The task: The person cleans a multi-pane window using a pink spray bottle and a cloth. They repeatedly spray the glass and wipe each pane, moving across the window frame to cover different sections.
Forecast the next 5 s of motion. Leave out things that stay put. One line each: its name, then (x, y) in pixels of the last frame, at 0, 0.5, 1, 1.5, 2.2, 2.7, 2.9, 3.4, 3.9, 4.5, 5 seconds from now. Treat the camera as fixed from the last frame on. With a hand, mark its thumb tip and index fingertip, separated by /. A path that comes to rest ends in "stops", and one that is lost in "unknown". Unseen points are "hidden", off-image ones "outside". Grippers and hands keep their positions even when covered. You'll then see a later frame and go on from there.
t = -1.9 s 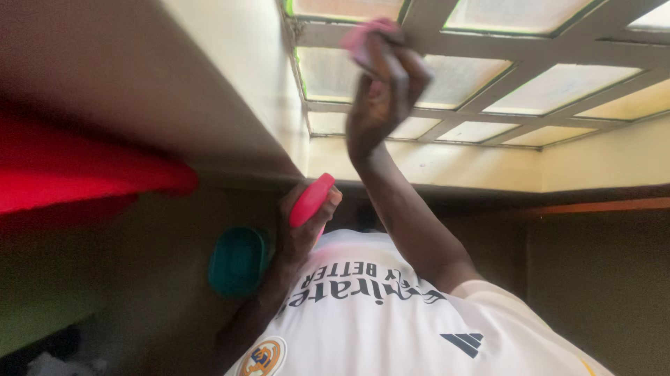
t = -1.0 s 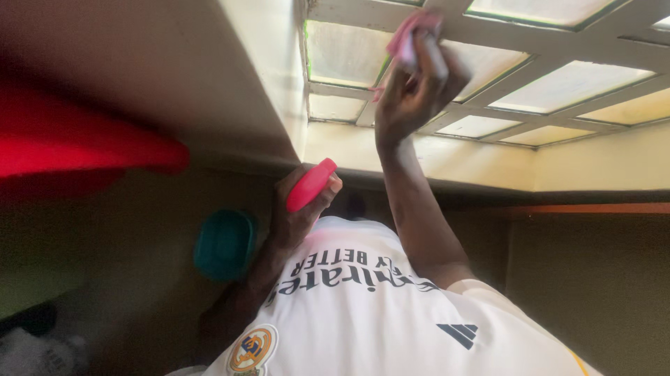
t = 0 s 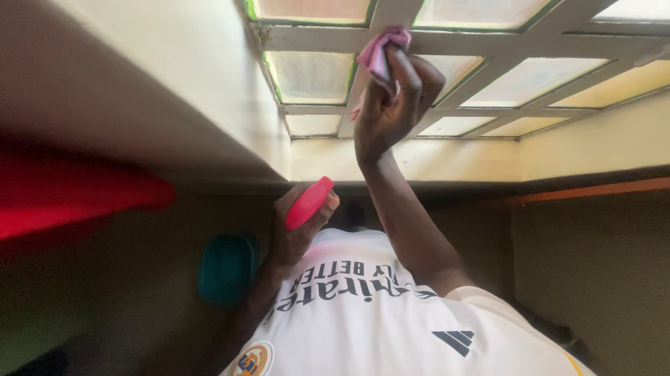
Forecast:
pink spray bottle: (309, 205) (313, 192) (321, 152) (325, 140) (313, 157) (313, 157) (313, 157) (313, 157) (323, 140) (302, 205) (298, 214)
pink cloth: (381, 56) (371, 43) (372, 52) (389, 53) (379, 60) (379, 59) (373, 59) (382, 72) (339, 67) (328, 45) (355, 63)
left hand: (334, 204)/(330, 197) (338, 186)/(333, 180) (341, 139)/(333, 131) (343, 149)/(305, 121) outside outside outside (331, 196)/(328, 187) (342, 145)/(316, 125) (314, 192)/(309, 181) (321, 207)/(314, 198)
right hand: (378, 78)/(387, 66) (370, 62)/(382, 50) (371, 63)/(384, 55) (387, 61)/(401, 52) (377, 60)/(386, 52) (379, 62)/(385, 51) (384, 67)/(385, 54) (384, 63)/(387, 58) (354, 75)/(356, 66) (331, 48)/(326, 36) (360, 65)/(365, 58)

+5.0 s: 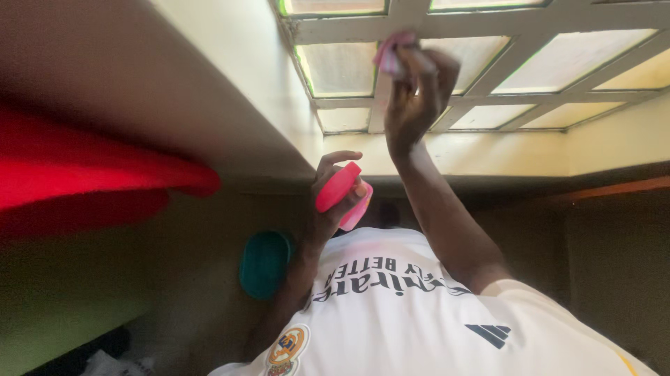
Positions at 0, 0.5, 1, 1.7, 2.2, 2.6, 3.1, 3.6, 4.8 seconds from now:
pink spray bottle: (344, 194) (350, 204) (348, 202) (363, 198) (364, 198) (360, 199) (359, 208) (358, 206) (347, 202)
pink cloth: (394, 54) (415, 42) (480, 30) (478, 29) (413, 29) (393, 41) (394, 40) (364, 43) (372, 41)
left hand: (364, 190)/(357, 183) (365, 206)/(364, 197) (365, 201)/(361, 197) (379, 198)/(374, 194) (382, 194)/(379, 190) (378, 194)/(375, 191) (377, 204)/(375, 199) (378, 205)/(378, 198) (370, 199)/(365, 195)
right hand: (398, 56)/(404, 48) (420, 70)/(423, 52) (456, 29)/(481, 26) (457, 36)/(478, 27) (408, 45)/(426, 30) (393, 64)/(401, 53) (371, 39)/(380, 28) (388, 56)/(386, 41) (377, 57)/(371, 44)

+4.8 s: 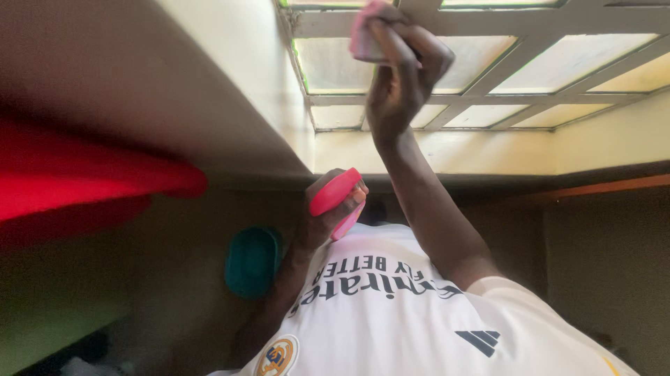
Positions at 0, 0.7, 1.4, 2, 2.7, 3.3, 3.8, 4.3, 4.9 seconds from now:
pink spray bottle: (338, 200) (340, 196) (339, 195) (348, 191) (489, 127) outside outside outside outside
pink cloth: (370, 32) (388, 72) (384, 48) (400, 135) (473, 199) (499, 194) (499, 188) (514, 186) (516, 194)
left hand: (361, 196)/(357, 191) (357, 191)/(357, 186) (357, 190)/(353, 187) (376, 190)/(367, 182) (525, 121)/(507, 114) outside outside outside outside
right hand: (373, 50)/(368, 36) (395, 67)/(402, 57) (388, 61)/(395, 52) (403, 147)/(403, 132) (478, 190)/(486, 180) (496, 185)/(497, 175) (505, 181)/(505, 167) (522, 173)/(524, 162) (524, 182)/(528, 170)

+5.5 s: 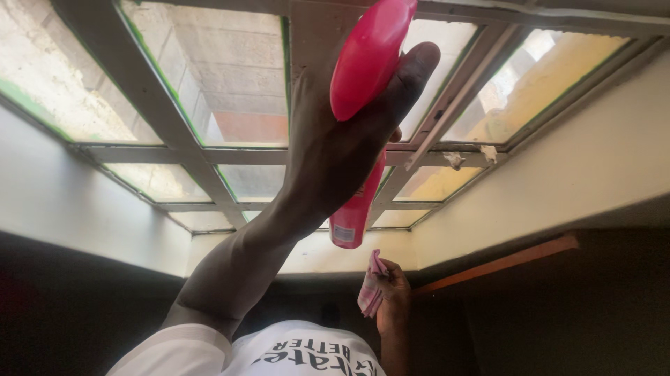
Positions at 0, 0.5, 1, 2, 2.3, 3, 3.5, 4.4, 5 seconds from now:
pink spray bottle: (363, 125) (452, 116) (461, 124) (391, 186) (392, 190) (379, 214) (290, 275) (219, 284) (243, 281)
pink cloth: (371, 285) (381, 289) (384, 289) (407, 272) (401, 279) (385, 290) (369, 253) (291, 135) (294, 150)
left hand: (431, 63)/(402, 77) (545, 54)/(496, 62) (571, 52)/(510, 76) (438, 163)/(427, 153) (434, 166)/(429, 162) (413, 201)/(403, 192) (311, 279)/(302, 274) (244, 272)/(240, 274) (265, 282)/(260, 277)
right hand: (375, 274)/(379, 261) (385, 280)/(391, 270) (389, 280)/(396, 271) (414, 264)/(420, 250) (412, 271)/(419, 253) (399, 283)/(408, 269) (363, 251)/(377, 243) (292, 120)/(310, 107) (302, 144)/(312, 131)

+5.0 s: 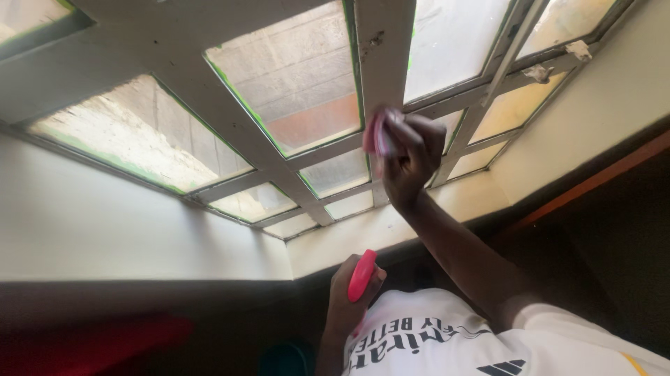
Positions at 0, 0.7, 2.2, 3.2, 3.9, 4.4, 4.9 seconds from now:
pink spray bottle: (361, 279) (369, 277) (378, 275) (389, 272) (395, 273) (391, 274) (387, 274)
pink cloth: (380, 134) (421, 33) hidden (394, 25) (467, 4) (393, 100) (419, 108)
left hand: (383, 272)/(374, 269) (390, 276)/(380, 273) (397, 279)/(388, 272) (411, 279)/(399, 272) (416, 277)/(404, 272) (412, 279)/(401, 274) (409, 275)/(398, 271)
right hand: (385, 125)/(393, 107) (445, 65)/(460, 37) (398, 68)/(418, 17) (452, 27)/(456, 2) (467, 36)/(483, 3) (402, 109)/(399, 87) (424, 114)/(419, 92)

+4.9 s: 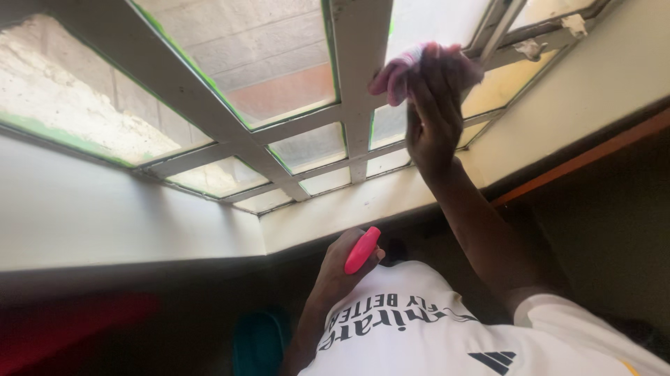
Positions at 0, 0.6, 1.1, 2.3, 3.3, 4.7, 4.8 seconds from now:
pink cloth: (410, 73) (419, 76) (415, 64) outside outside (431, 14) outside
left hand: (383, 254)/(373, 248) (381, 254)/(371, 245) (395, 262)/(385, 253) (386, 254)/(374, 248) (390, 251)/(380, 245) (378, 250)/(370, 239) (377, 248)/(370, 238)
right hand: (416, 80)/(412, 53) (425, 84)/(438, 68) (388, 81)/(407, 32) (384, 39)/outside outside (406, 51)/outside (406, 33)/outside

